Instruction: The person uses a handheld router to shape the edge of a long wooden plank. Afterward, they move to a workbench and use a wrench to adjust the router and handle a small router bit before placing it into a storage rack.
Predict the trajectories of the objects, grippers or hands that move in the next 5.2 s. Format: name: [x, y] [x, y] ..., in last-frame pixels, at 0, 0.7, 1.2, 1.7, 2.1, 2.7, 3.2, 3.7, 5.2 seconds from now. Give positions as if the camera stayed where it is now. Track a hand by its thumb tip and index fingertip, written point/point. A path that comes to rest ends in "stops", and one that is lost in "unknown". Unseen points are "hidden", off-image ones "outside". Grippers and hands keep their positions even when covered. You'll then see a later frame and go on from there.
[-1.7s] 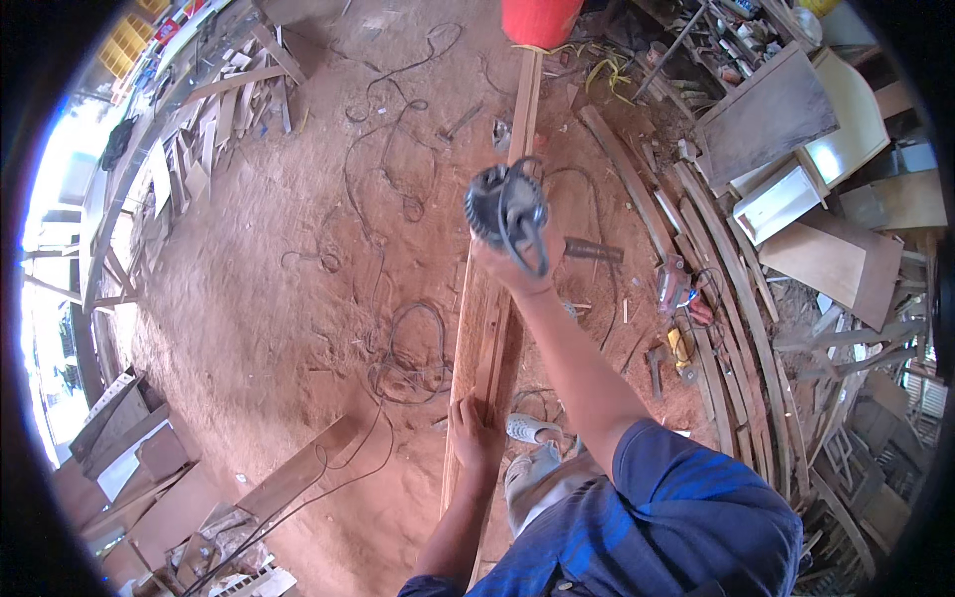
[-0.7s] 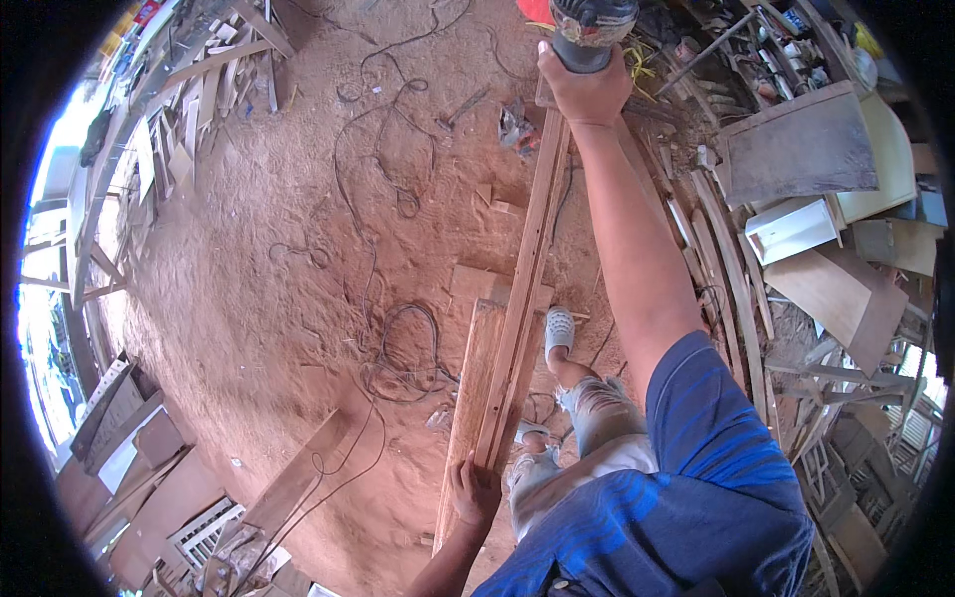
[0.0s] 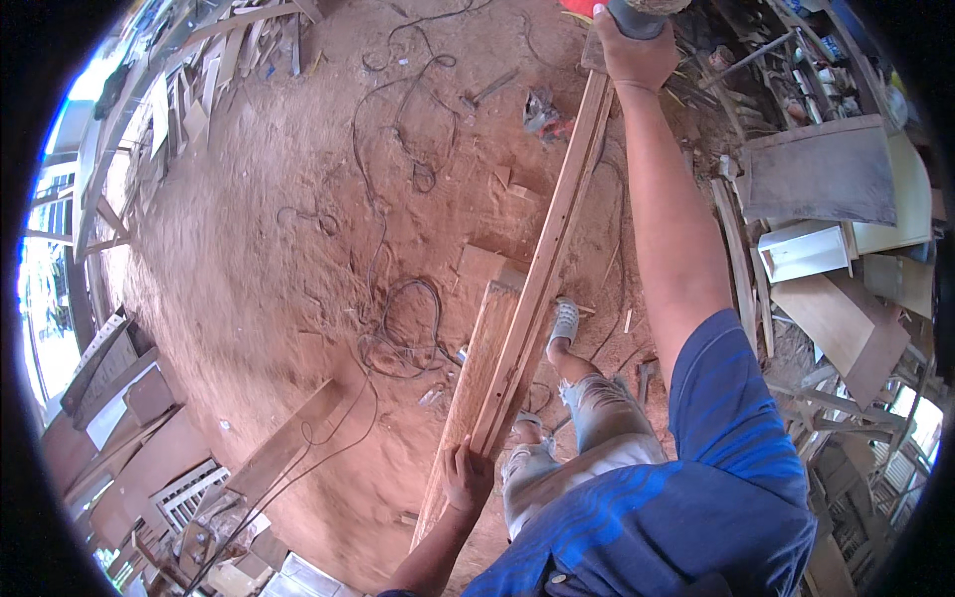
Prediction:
corded handheld trim router: [642, 12] [639, 44] [612, 144] [566, 269] [545, 316] [555, 342] [580, 427] [584, 463] [855, 410]
router base with wooden guide fence: [595, 54] [581, 100] [545, 210] [528, 279] [513, 332] [494, 402] hidden hidden hidden
left hand: [480, 454]/[466, 434] [484, 450]/[469, 431] [488, 441]/[469, 421] [491, 435]/[473, 416] [488, 433]/[472, 416] [495, 420]/[471, 402] [495, 436]/[470, 417] [538, 479]/[545, 469] [509, 454]/[502, 450]
right hand: [600, 6]/[642, 4] [578, 60]/[626, 51] [546, 173]/[588, 149] [512, 285]/[544, 270] [494, 329]/[528, 313] [499, 372]/[528, 351] [573, 457]/[587, 419] [591, 480]/[601, 452] [844, 419]/[871, 406]

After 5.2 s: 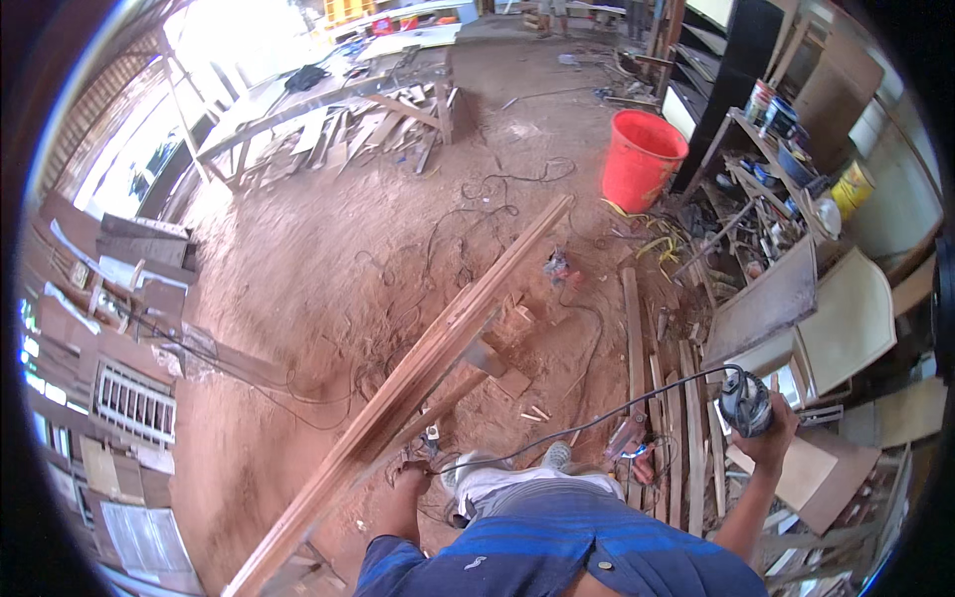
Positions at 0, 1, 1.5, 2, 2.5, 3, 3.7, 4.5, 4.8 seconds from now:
corded handheld trim router: [745, 404] [708, 197] [678, 137] [655, 94] [590, 58] [522, 42] [431, 37] [367, 51] [346, 63]
router base with wooden guide fence: hidden hidden hidden hidden hidden hidden outside [339, 27] [321, 37]
white power strip: [431, 439] hidden hidden hidden [532, 119] [488, 85] [439, 54] hidden hidden
left hand: [430, 474]/[425, 472] [560, 304]/[564, 330] [605, 206]/[605, 226] [580, 126]/[590, 138] [537, 80]/[546, 85] [455, 61]/[464, 64] [388, 58]/[395, 62] [312, 103]/[322, 104] [304, 111]/[315, 111]
right hand: [738, 421]/[761, 393] [700, 226]/[705, 195] [676, 158]/[675, 143] [657, 114]/[651, 101] [593, 71]/[591, 65] [531, 52]/[530, 46] [443, 44]/[438, 41] [378, 54]/[375, 51] [359, 65]/[354, 64]

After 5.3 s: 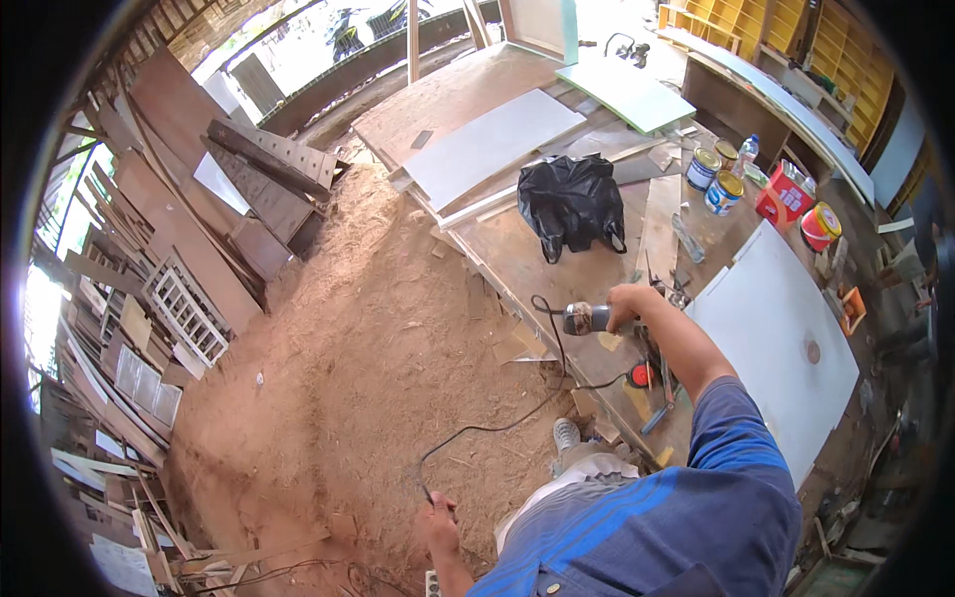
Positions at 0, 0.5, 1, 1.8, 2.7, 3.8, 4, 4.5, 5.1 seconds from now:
router base with wooden guide fence: [620, 374] [640, 277] [566, 431] hidden hidden hidden hidden hidden hidden
white power strip: [433, 584] [440, 580] [447, 577] outside outside outside stops
left hand: [432, 492]/[454, 510] [435, 485]/[453, 500] [437, 519]/[457, 512] outside outside outside outside outside outside
right hand: [616, 332]/[618, 317] [616, 309]/[613, 295] [455, 557]/[452, 549] outside outside [527, 495]/[526, 502] [499, 535]/[507, 532] [470, 557]/[473, 554] outside

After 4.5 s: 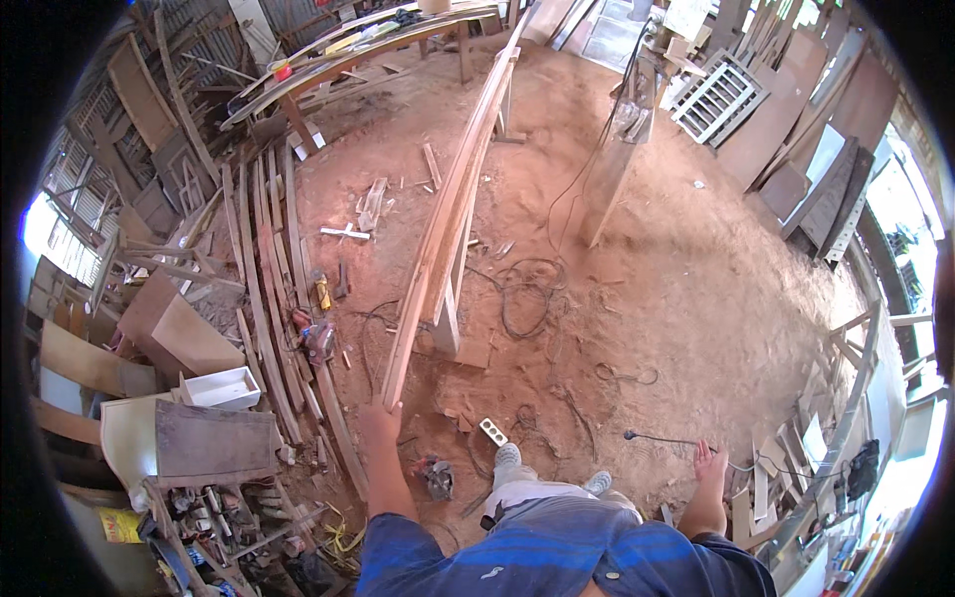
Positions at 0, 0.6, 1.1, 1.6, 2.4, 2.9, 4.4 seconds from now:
long wooden plank: [448, 201] [440, 240] [421, 306] [436, 273] [445, 224] [462, 182] [465, 155]
left hand: [399, 406]/[380, 402] [400, 461]/[381, 462] [393, 506]/[366, 501] [400, 428]/[395, 445] [429, 426]/[422, 432] [450, 278]/[421, 272] [437, 315]/[407, 319]
right hand: [721, 441]/[710, 440] [634, 402]/[626, 404] [580, 345]/[578, 350] [525, 261]/[522, 263] [492, 204]/[492, 205] [483, 151]/[472, 141] [479, 183]/[461, 182]

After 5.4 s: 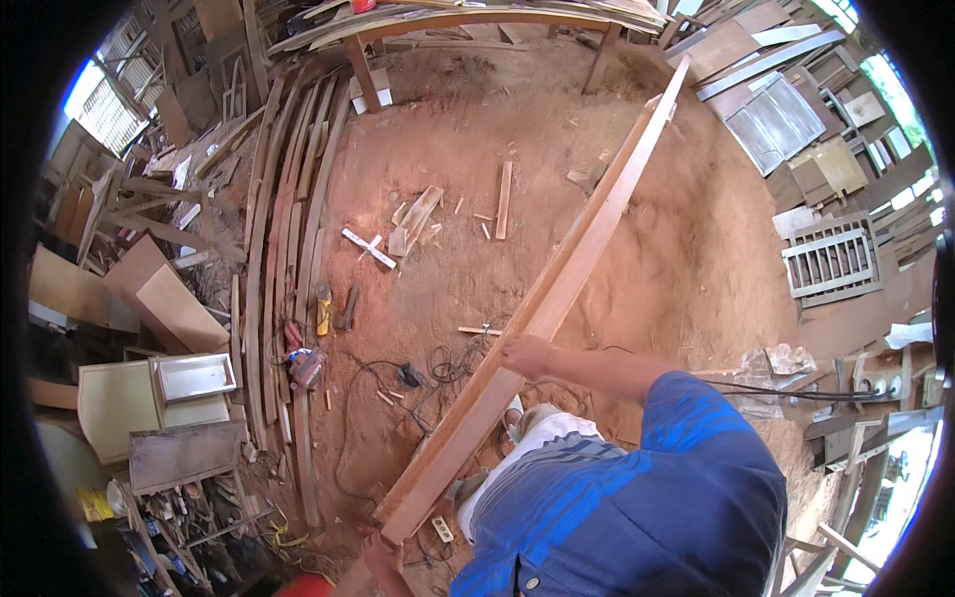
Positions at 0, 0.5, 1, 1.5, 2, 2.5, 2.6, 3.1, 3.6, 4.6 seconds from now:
long wooden plank: [530, 343] [512, 385] [558, 367] [647, 427] hidden hidden hidden hidden hidden hidden
left hand: [402, 548]/[377, 532] [400, 535]/[377, 522] [389, 510]/[372, 492] [524, 521]/[516, 516] [560, 565]/[561, 556] [660, 570]/[661, 560] [689, 588]/[690, 578] outside outside outside
right hand: [517, 366]/[508, 360] [494, 414]/[491, 406] [553, 532]/[555, 528] outside outside outside outside outside outside outside

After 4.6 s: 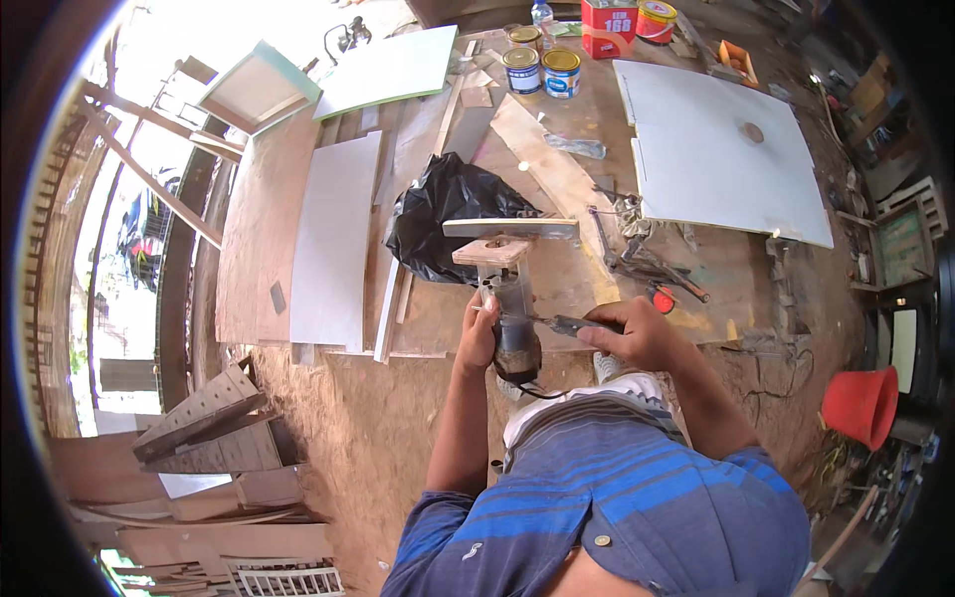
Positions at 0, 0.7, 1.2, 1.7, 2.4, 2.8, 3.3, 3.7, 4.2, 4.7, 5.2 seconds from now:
corded handheld trim router: [515, 340] [526, 332] [526, 325] [519, 322] [524, 304] [542, 300] [539, 286] stops
router base with wooden guide fence: [497, 248] [532, 247] [529, 239] [523, 243] [492, 234] [420, 167] [469, 240] stops
dark-handled screwdriver: [567, 324] [595, 332] [590, 311] [578, 306] [644, 270] stops
small metal wrench: hidden hidden hidden hidden hidden hidden hidden hidden hidden [624, 27] [565, 297]
left hand: [484, 295]/[517, 285] [523, 293]/[526, 268] [519, 280]/[520, 265] [518, 279]/[521, 273] [484, 273]/[520, 273] [434, 198]/[436, 190] [482, 269]/[449, 257] [542, 301]/[511, 287] [523, 320]/[505, 292] [537, 304]/[522, 275] [543, 303]/[540, 279]
right hand: [585, 337]/[585, 333] [606, 348]/[607, 325] [597, 330]/[605, 306] [574, 319]/[581, 302] [550, 325]/[548, 287] [540, 343]/[562, 309] [525, 322]/[559, 307] [546, 325]/[563, 316] [586, 208]/[591, 199] [623, 55]/[616, 58] [569, 303]/[568, 293]

